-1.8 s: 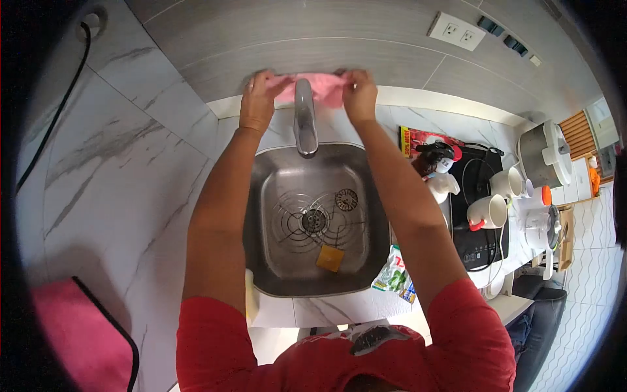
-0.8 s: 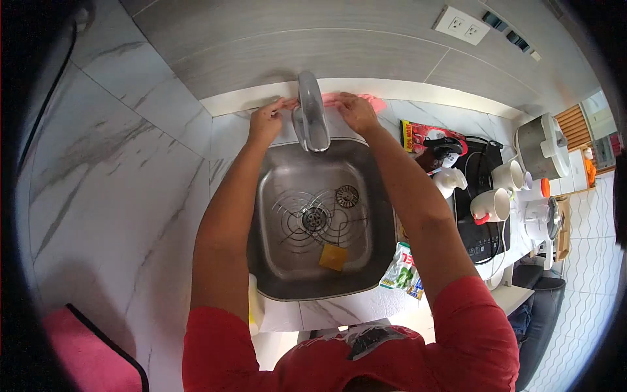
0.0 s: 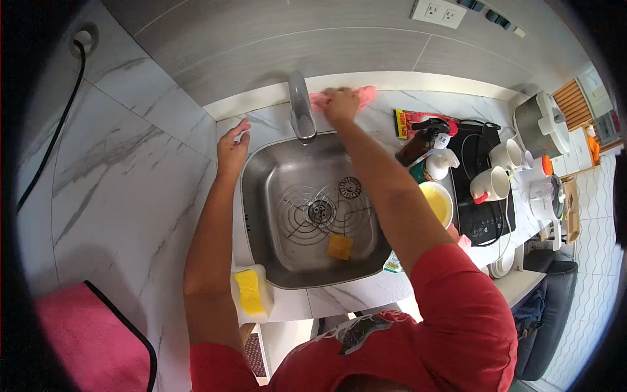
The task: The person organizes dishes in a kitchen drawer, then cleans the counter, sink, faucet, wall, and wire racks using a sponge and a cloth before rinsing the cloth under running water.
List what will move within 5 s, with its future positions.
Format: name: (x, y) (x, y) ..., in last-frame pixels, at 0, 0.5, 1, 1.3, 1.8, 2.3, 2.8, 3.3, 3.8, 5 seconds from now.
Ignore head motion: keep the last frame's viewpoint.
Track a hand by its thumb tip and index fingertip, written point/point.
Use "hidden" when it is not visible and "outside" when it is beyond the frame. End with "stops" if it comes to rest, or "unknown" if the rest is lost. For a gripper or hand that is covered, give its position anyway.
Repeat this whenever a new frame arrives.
pink cleaning cloth: (345, 97) (311, 175) (318, 195) (318, 196) (315, 174) (316, 182) (306, 183) (324, 189) (305, 185) (320, 186)
chrome faucet lever: (296, 123) (304, 114) (305, 111) (298, 119) stops
left hand: (246, 132)/(247, 118) (303, 126)/(301, 126) (301, 123)/(300, 121) (300, 152)/(300, 149) (300, 161)/(320, 155) (298, 161)/(307, 160) (302, 169)/(316, 169) (314, 163)/(328, 169) (292, 174)/(302, 172) (305, 167)/(314, 167)
right hand: (324, 99)/(330, 93) (312, 169)/(318, 168) (300, 157)/(306, 159) (303, 163)/(302, 161) (315, 144)/(314, 151) (317, 164)/(313, 172) (295, 184)/(305, 183) (317, 159)/(321, 165) (294, 184)/(298, 189) (319, 165)/(314, 170)

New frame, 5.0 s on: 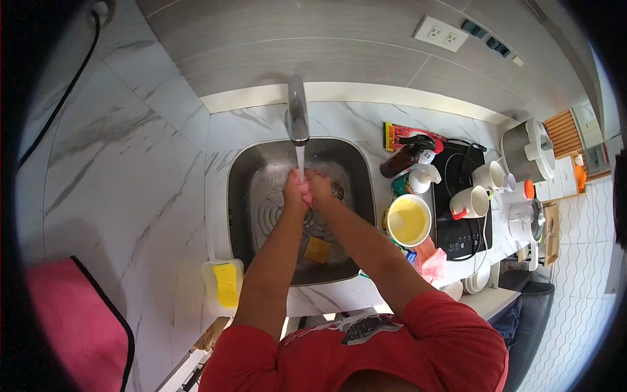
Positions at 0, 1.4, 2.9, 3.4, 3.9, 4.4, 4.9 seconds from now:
pink cleaning cloth: (305, 188) (291, 207) (257, 106) (220, 114) (219, 134) (335, 127) (355, 104)
left hand: (292, 169)/(300, 170) (286, 183)/(290, 180) (267, 109)/(261, 101) (232, 122)/(230, 117) (228, 139)/(228, 135) (308, 180)/(305, 155) (262, 198)/(259, 173)
right hand: (305, 168)/(300, 173) (291, 218)/(298, 216) (318, 203)/(311, 206) (295, 215)/(291, 221) (298, 220)/(294, 225) (329, 124)/(332, 120) (346, 109)/(345, 103)

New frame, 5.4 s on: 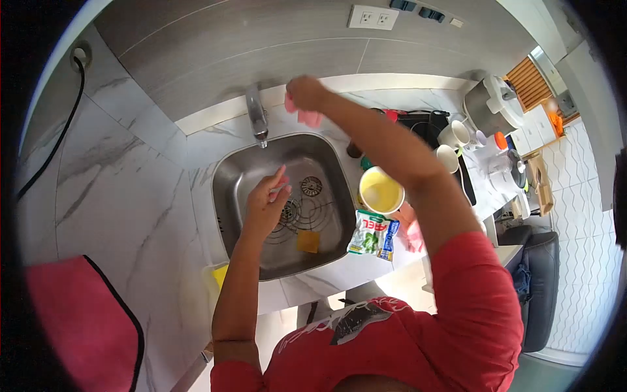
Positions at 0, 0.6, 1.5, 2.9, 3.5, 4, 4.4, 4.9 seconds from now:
pink cleaning cloth: (305, 111) (278, 100) (316, 100) (241, 144) (289, 119) (240, 162) (193, 159) (198, 190)
clear plastic container with yellow sponge: (219, 278) (219, 278) (219, 278) (219, 278) (219, 278) (219, 278) (219, 278) (224, 292)
left hand: (287, 190)/(283, 167) (311, 217)/(302, 202) (299, 248)/(284, 237) (265, 271)/(250, 257) (245, 282)/(232, 264) (235, 269)/(221, 251) (220, 283)/(201, 267) (238, 305)/(191, 294)
right hand: (299, 102)/(295, 100) (292, 105)/(278, 106) (334, 103)/(319, 104) (251, 166)/(231, 153) (287, 111)/(281, 95) (248, 157)/(240, 150) (197, 167)/(192, 159) (195, 209)/(188, 200)

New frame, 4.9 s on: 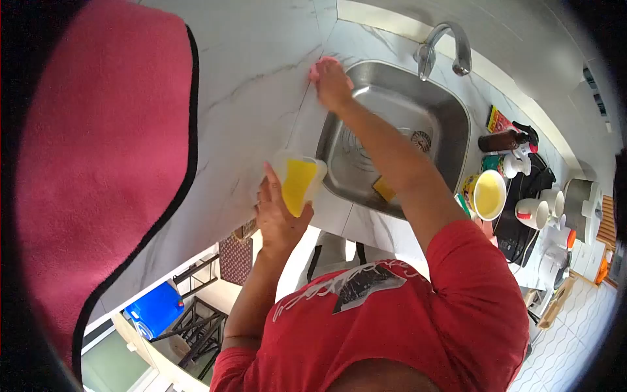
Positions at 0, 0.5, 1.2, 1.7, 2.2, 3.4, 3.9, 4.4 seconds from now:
pink cleaning cloth: (327, 72) (334, 218) (418, 93) (407, 113) (405, 125) (396, 134) (426, 107) (406, 120)
clear plastic container with yellow sponge: (298, 183) (304, 158) (320, 172) (310, 171) stops
left hand: (305, 206)/(264, 166) (313, 186)/(271, 132) (338, 180)/(317, 137) (404, 93)/(415, 103) (405, 107)/(411, 113) (399, 112)/(403, 118) (415, 113)/(414, 99) (401, 103)/(409, 102)
right hand: (311, 87)/(310, 74) (333, 237)/(320, 221) (427, 75)/(417, 78) (411, 97)/(413, 104) (409, 109)/(407, 117) (403, 115)/(409, 114) (436, 102)/(436, 101) (421, 109)/(412, 108)

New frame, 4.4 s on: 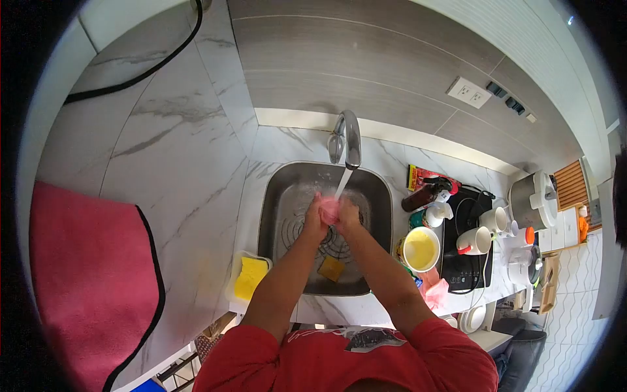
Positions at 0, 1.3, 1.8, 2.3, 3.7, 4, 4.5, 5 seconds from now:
pink cleaning cloth: (329, 210) (319, 238) (321, 246) (458, 135) (269, 21) (411, 76) (261, 84) (408, 126)
left hand: (321, 196)/(328, 193) (315, 217)/(320, 208) (320, 219)/(311, 206) (339, 160)/(316, 149) (298, 149)/(288, 139) (294, 149)/(285, 140) (290, 150)/(278, 143) (299, 156)/(288, 146)
right hand: (340, 195)/(334, 196) (307, 249)/(310, 245) (333, 239)/(326, 240) (469, 141)/(470, 114) (271, 46)/(263, 29) (415, 81)/(402, 70) (281, 97)/(268, 97) (399, 133)/(392, 131)

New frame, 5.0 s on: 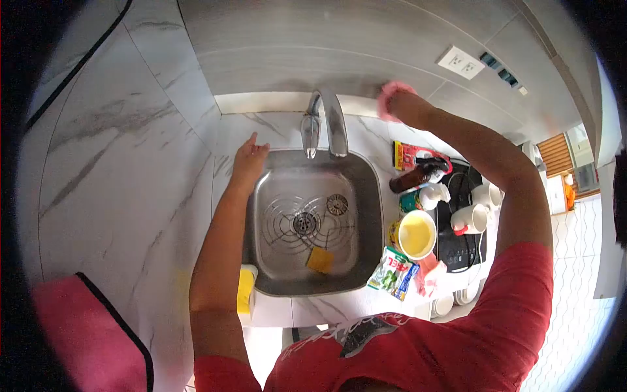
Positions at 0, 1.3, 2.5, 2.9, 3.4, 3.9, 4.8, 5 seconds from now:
pink cleaning cloth: (393, 100) (311, 107) (424, 279) (424, 268) (372, 239) (365, 254) (350, 159) (355, 186)
clear plastic container with yellow sponge: (246, 289) (239, 288) (271, 128) (265, 127) (263, 130) (268, 128) (271, 126) (274, 121)
round tub of yellow dish paste: (415, 235) (415, 235) (415, 235) (413, 231) (347, 198) (344, 217) (348, 120) (353, 123)
left hand: (270, 145)/(256, 135) (254, 309)/(213, 283) (261, 142)/(266, 98) (241, 126)/(227, 123) (243, 127)/(239, 113) (258, 130)/(260, 125) (273, 137)/(271, 119) (270, 139)/(271, 124)
right hand: (384, 108)/(375, 106) (307, 105)/(306, 98) (428, 250)/(428, 253) (427, 244)/(427, 248) (371, 213)/(372, 223) (364, 228)/(363, 236) (355, 128)/(356, 145) (357, 156)/(354, 174)

